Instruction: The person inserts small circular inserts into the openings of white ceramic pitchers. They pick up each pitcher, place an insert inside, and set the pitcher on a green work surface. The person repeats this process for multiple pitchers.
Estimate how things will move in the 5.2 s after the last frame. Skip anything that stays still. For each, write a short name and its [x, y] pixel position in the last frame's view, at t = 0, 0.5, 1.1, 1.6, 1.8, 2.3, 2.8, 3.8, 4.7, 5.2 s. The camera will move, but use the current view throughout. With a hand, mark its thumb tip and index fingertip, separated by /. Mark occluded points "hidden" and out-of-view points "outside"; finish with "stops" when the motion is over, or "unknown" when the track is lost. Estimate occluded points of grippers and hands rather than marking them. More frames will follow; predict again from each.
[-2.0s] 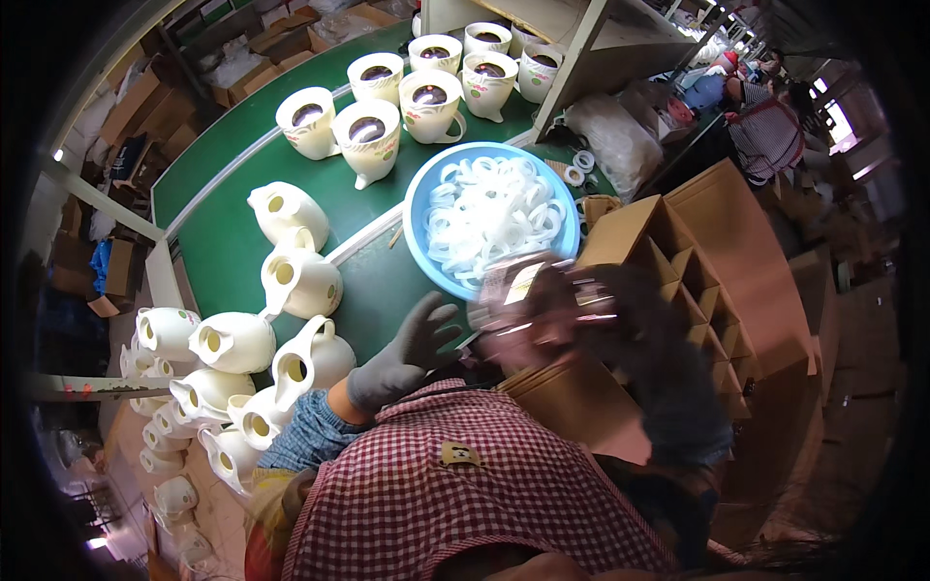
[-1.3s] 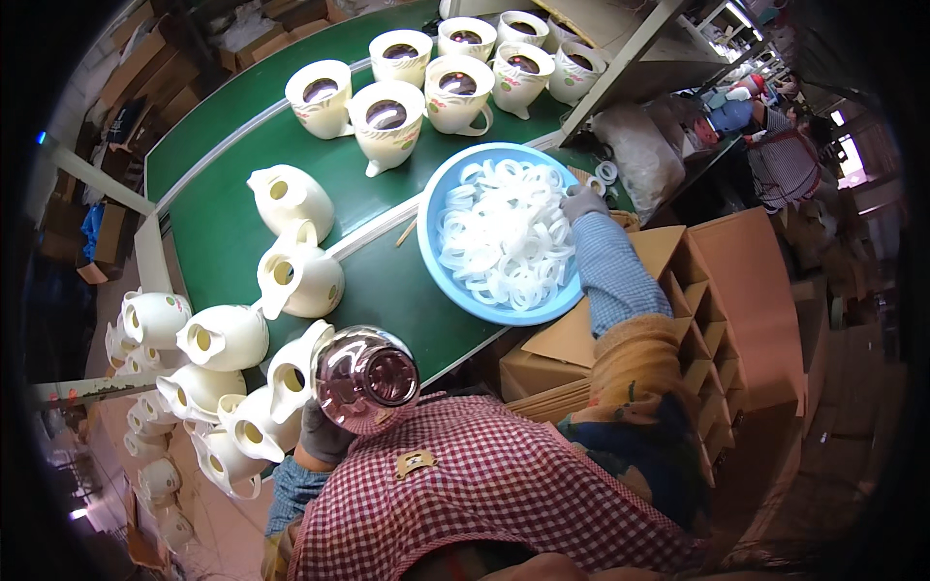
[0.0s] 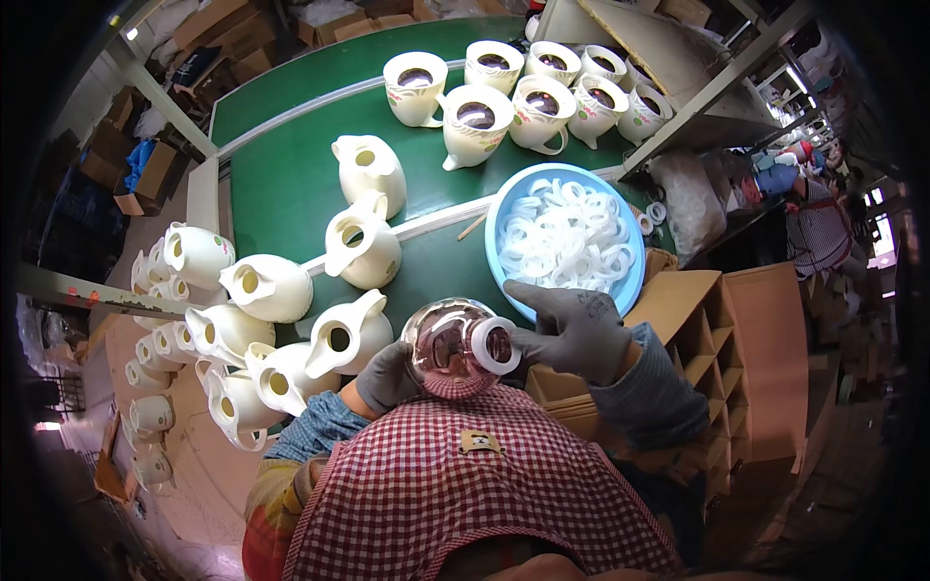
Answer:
shiny pink glass flask liner: [453, 349] [452, 353] [439, 353] [335, 314] [338, 311] [380, 300] [470, 332] [460, 336] [451, 353] [477, 330]
white silicone ring: [496, 346] [483, 324] [453, 315] [345, 286] [345, 273] hidden hidden hidden hidden hidden
white pitcher with floral print: [371, 173] [371, 173] [371, 173] [371, 173] [375, 170] [515, 221] [451, 332] [437, 336] [435, 351] [433, 319]
left hand: [407, 344]/[447, 323] [392, 331]/[449, 325] [386, 324]/[435, 318] [273, 319]/[327, 286] [276, 324]/[321, 288] [317, 314]/[357, 283] [455, 342]/[458, 294] [450, 343]/[458, 292] [454, 345]/[463, 301] [359, 320]/[373, 296]
right hand: [519, 339]/[509, 286] [482, 374]/[459, 295] [463, 375]/[441, 314] [378, 186]/[382, 140] [381, 176]/[388, 158] [633, 204]/[621, 183] [517, 387]/[534, 297] [516, 388]/[523, 296] [507, 394]/[510, 311] [519, 367]/[532, 283]

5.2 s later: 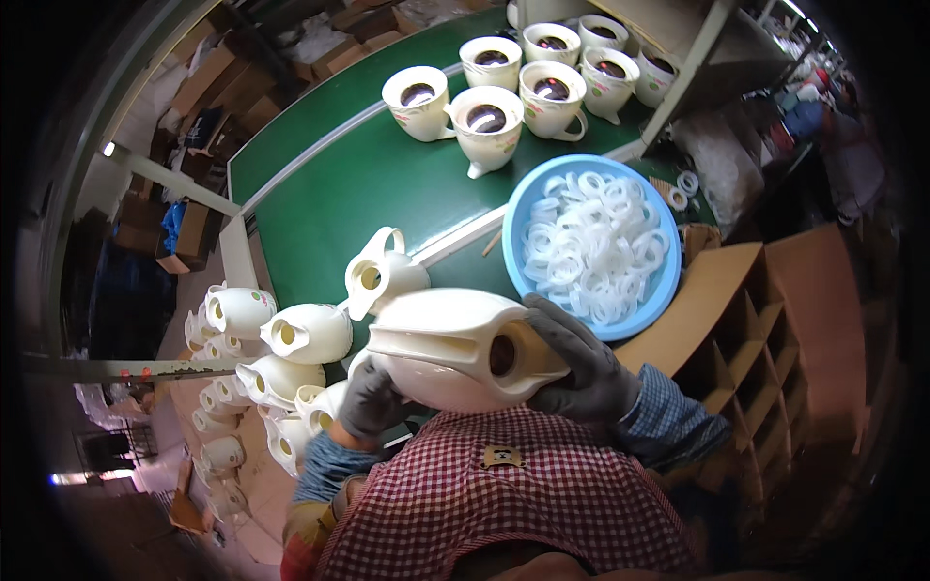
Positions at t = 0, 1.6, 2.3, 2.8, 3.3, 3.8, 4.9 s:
shiny pink glass flask liner: [501, 354] [358, 128] stops
white pitcher with floral print: [456, 350] [366, 138] stops
shiny pink glass flask liner: hidden hidden [793, 476] [561, 392] [429, 407] [451, 384] [485, 401]
white silicone ring: hidden hidden hidden hidden hidden [585, 208] [508, 407]
left hand: [382, 364]/[398, 334] [444, 261]/[472, 240] [508, 357]/[527, 331] [512, 396]/[561, 359] [415, 395]/[440, 374] [408, 385]/[435, 361] [428, 378]/[484, 374]
right hand: [528, 401]/[529, 315] [778, 496]/[775, 499] [813, 466]/[820, 467] [596, 434]/[607, 370] [565, 191]/[563, 169] [590, 201]/[593, 197] [519, 441]/[513, 405]

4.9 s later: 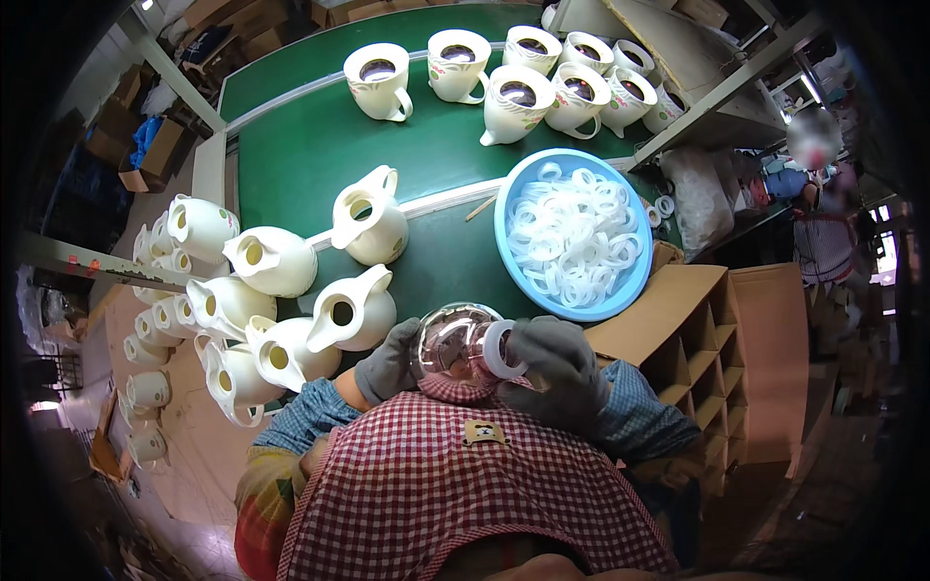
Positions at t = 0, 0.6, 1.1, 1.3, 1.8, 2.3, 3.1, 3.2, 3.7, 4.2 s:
shiny pink glass flask liner: [461, 352] [419, 349] [329, 320] [335, 306] [400, 313] [470, 319] [478, 316] [477, 315] [470, 326] [491, 287]
white silicone ring: [503, 349] [436, 342] [357, 298] [370, 273] hidden hidden hidden hidden hidden hidden
white pitcher with floral print: [371, 222] [371, 222] [379, 214] [448, 168] [447, 311] [448, 322] [450, 319] [451, 321] [449, 322] [441, 278]
left hand: [410, 317]/[461, 326] [360, 336]/[413, 315] [296, 345]/[326, 306] [320, 329]/[345, 286] [405, 336]/[412, 293] [463, 346]/[467, 297] [460, 338]/[469, 286] [462, 339]/[471, 287] [450, 339]/[460, 283] [373, 287]/[388, 265]
right hand: [504, 389]/[514, 344] [475, 398]/[412, 318] [385, 230]/[387, 198] [528, 177]/[525, 147] [504, 366]/[522, 304] [492, 382]/[514, 297] [497, 373]/[518, 284] [498, 375]/[518, 287] [495, 379]/[516, 295] [497, 340]/[517, 263]

